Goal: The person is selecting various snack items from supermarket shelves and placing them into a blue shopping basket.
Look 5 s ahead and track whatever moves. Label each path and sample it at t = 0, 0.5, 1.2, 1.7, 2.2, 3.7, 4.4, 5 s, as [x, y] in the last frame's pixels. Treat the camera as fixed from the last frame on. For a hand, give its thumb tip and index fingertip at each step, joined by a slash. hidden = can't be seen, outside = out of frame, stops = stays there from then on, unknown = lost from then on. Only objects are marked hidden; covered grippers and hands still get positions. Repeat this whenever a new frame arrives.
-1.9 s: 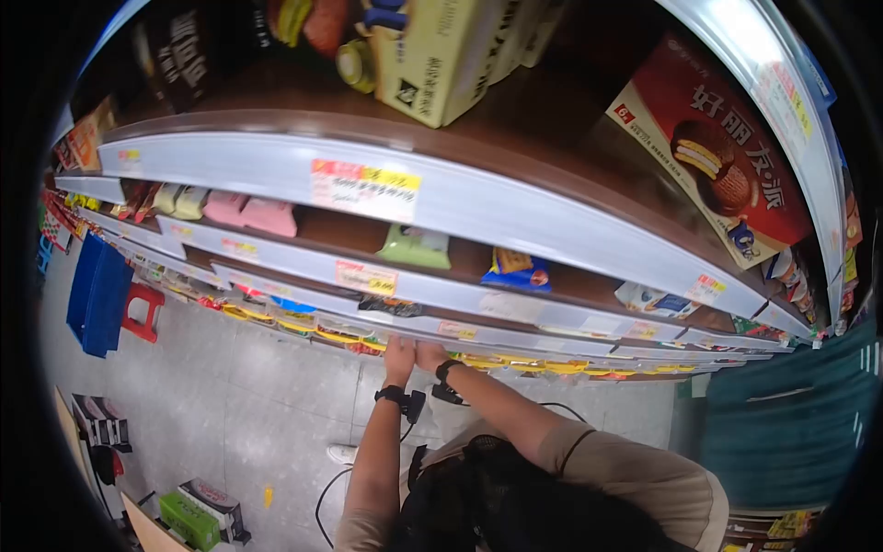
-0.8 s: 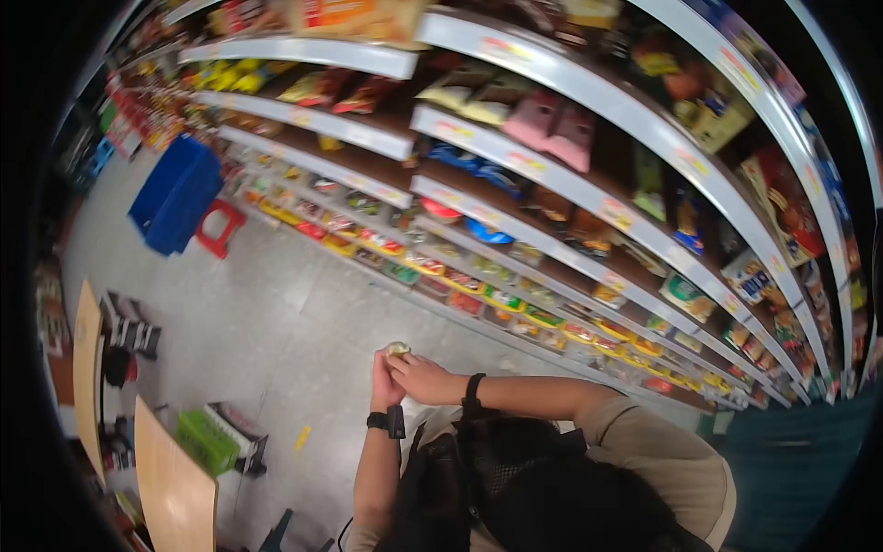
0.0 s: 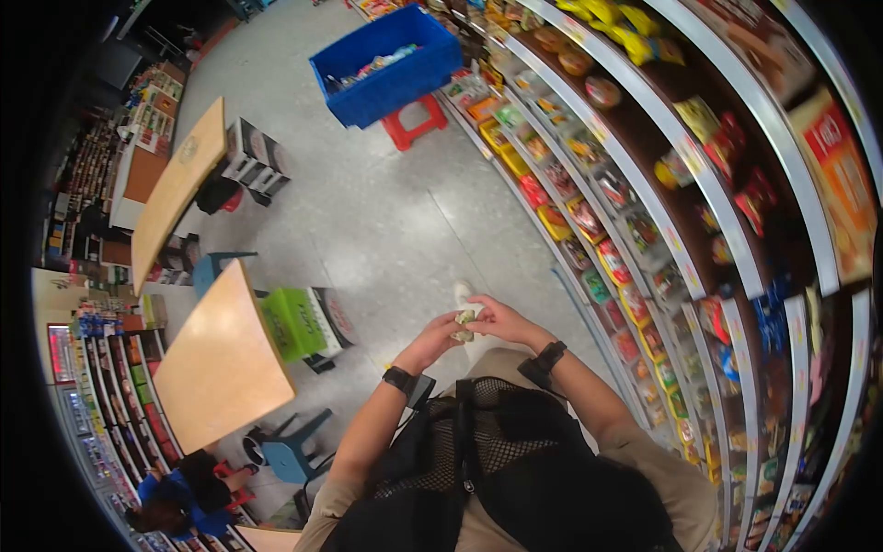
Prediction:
small pale green wrapped snack: [465, 324] [326, 190] [290, 100] [311, 72] hidden hidden hidden hidden
left hand: [462, 323]/[471, 316] [316, 191]/[337, 190] [290, 97]/[295, 97] [308, 72]/[311, 67] [314, 66]/[318, 65] [262, 45]/[264, 47] outside outside
right hand: [470, 329]/[467, 310] [333, 187]/[333, 182] [292, 92]/[297, 98] [312, 69]/[317, 75] [345, 69]/[352, 67] [332, 16]/[333, 18] outside outside

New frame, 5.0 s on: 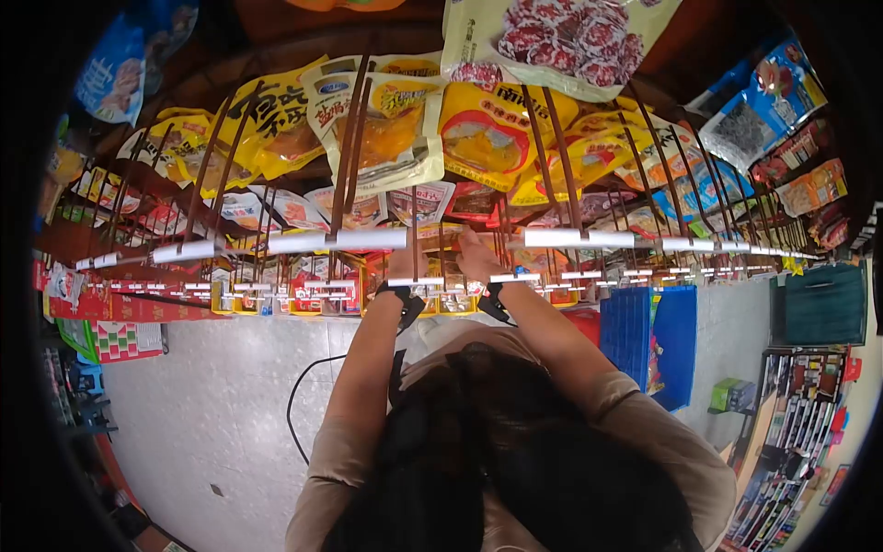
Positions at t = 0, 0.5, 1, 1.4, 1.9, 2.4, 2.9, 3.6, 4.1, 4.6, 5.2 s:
yellow packet of brown dried tofu: hidden hidden [432, 311] [437, 307] [447, 358] [497, 450] [598, 408] [634, 377] [630, 363] stops
left hand: [419, 256]/[419, 247] [428, 258]/[428, 255] [425, 293]/[426, 292] [430, 317]/[427, 296] [470, 397]/[467, 389] [537, 525]/[530, 509] [638, 442]/[629, 432] [642, 432]/[637, 428] [609, 507]/[607, 504] [675, 473]/[673, 471] [714, 432]/[710, 430]
right hand: [461, 256]/[464, 239] [458, 248]/[460, 235] [466, 288]/[459, 289] [467, 302]/[459, 309] [494, 348]/[487, 353] [567, 480]/[556, 474] [649, 428]/[646, 420] [670, 407]/[664, 403] [685, 417]/[682, 418] [719, 391]/[718, 391] [733, 346]/[731, 346]

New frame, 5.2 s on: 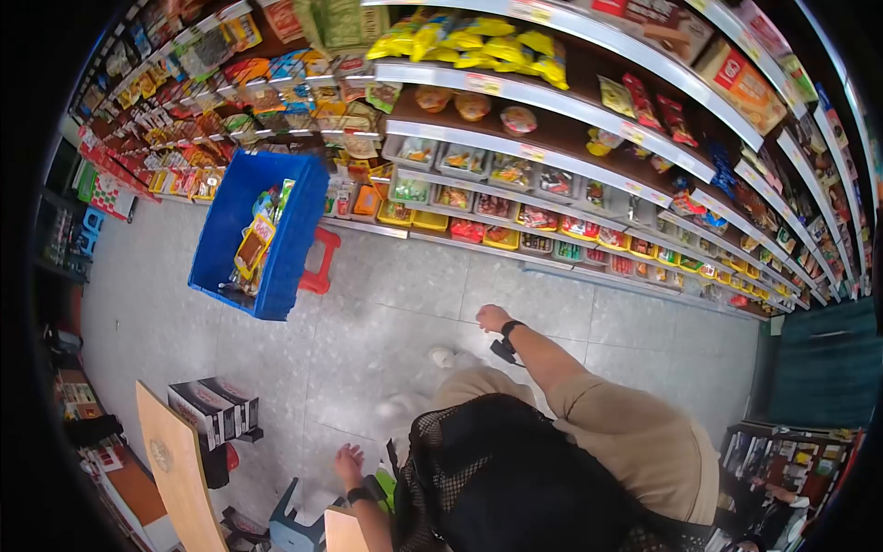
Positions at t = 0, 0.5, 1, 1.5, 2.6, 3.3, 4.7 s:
green and white pouch with orange picture: hidden hidden [751, 244] [751, 244] [766, 291] [703, 425] [344, 454]
left hand: [343, 447]/[347, 442] [467, 455]/[468, 450] [565, 468]/[565, 466] [630, 351]/[630, 351] [765, 297]/[756, 293] [696, 438]/[685, 431] [354, 470]/[345, 459]
right hand: [478, 322]/[479, 323] [601, 366]/[601, 371] [687, 353]/[684, 354] [732, 329]/[730, 330] [765, 297]/[760, 294] [701, 332]/[694, 327] [372, 443]/[359, 427]

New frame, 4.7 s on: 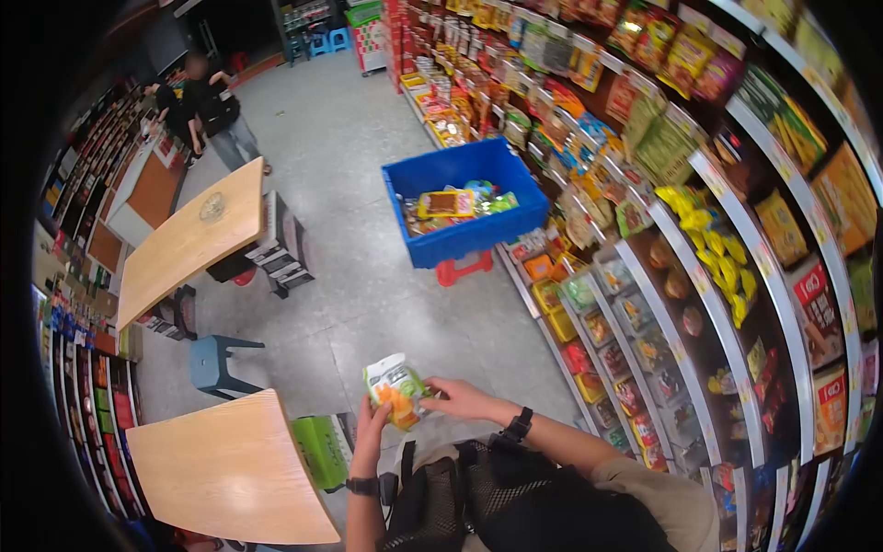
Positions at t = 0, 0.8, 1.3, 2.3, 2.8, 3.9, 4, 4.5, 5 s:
green and white pouch with orange picture: [396, 389] [406, 226] [424, 183] [433, 181] [435, 197] [438, 228] stops
left hand: [387, 404]/[384, 392] [395, 224]/[388, 224] [423, 169]/[415, 171] [428, 164]/[419, 168] [425, 183]/[417, 187] [422, 237]/[419, 232] [422, 238]/[420, 233] [405, 224]/[405, 226] [377, 198]/[370, 205]
right hand: [425, 406]/[423, 387] [411, 226]/[411, 221] [438, 176]/[435, 175] [442, 167]/[440, 166] [440, 178]/[441, 181] [460, 222]/[454, 223] [461, 223]/[454, 223] [499, 237]/[495, 238] [502, 357]/[497, 354]

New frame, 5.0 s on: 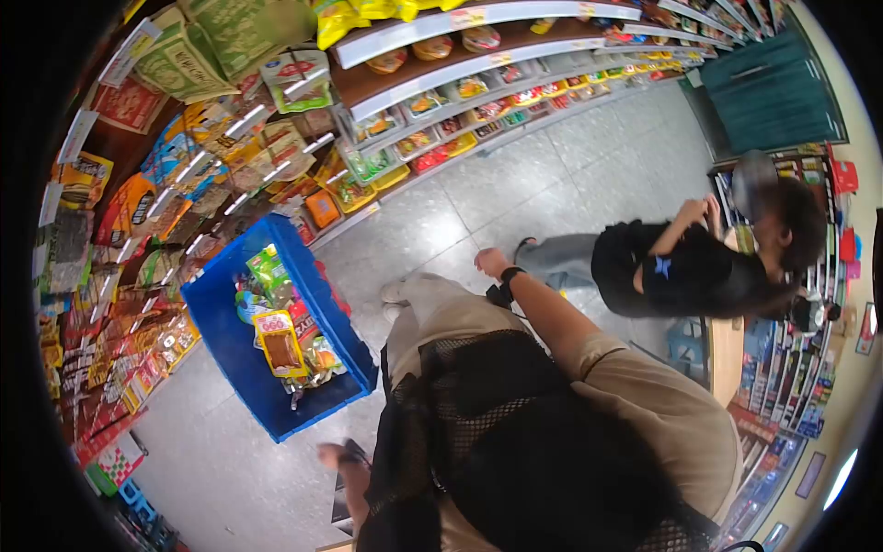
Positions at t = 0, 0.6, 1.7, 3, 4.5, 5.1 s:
left hand: [318, 439]/[325, 442] [325, 348]/[330, 347] [481, 286]/[480, 285] [570, 220]/[568, 222] [659, 66]/[653, 60] [660, 60]/[653, 52]
right hand: [476, 263]/[473, 269] [553, 248]/[550, 251] [637, 209]/[635, 212] [666, 154]/[664, 154] [665, 72]/[661, 71] [655, 60]/[646, 51]

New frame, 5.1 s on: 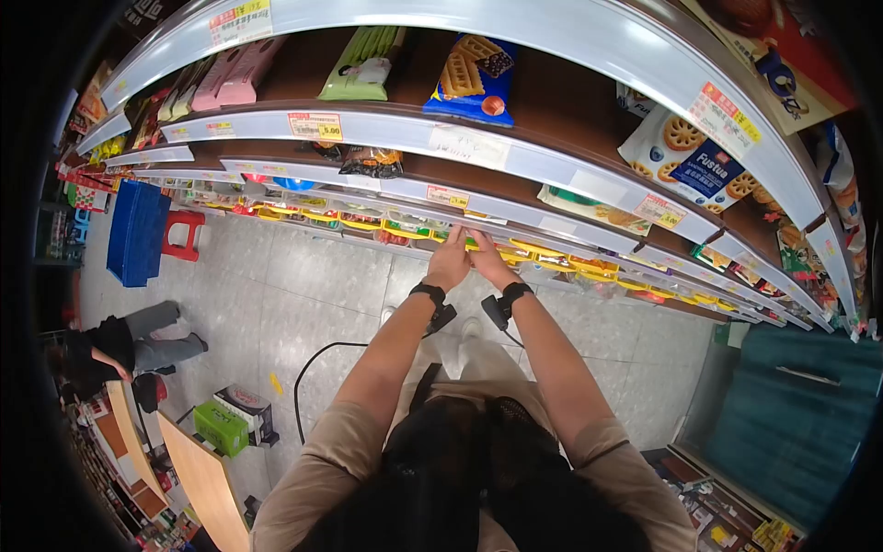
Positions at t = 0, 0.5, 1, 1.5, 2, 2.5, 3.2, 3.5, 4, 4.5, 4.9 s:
small orange snack in clear wrapper: hidden [439, 260] [292, 349] [207, 366] [165, 328] [123, 289] [109, 243] [115, 239] [119, 226] hidden hidden
left hand: [464, 254]/[463, 231] [448, 307]/[441, 279] [279, 342]/[290, 338] [194, 368]/[203, 355] [157, 329]/[165, 320] [117, 287]/[120, 280] [105, 245]/[111, 246] [112, 242]/[116, 242] [117, 244]/[118, 246] [127, 329]/[129, 332] [112, 281]/[114, 282]
right hand: [470, 251]/[467, 225] [460, 259]/[455, 257] [293, 345]/[290, 333] [203, 363]/[200, 349] [163, 324]/[163, 317] [119, 276]/[121, 276] [106, 246]/[109, 238] [114, 236]/[118, 233] [126, 221]/[130, 213] [195, 221]/[198, 219] [182, 247]/[181, 250]

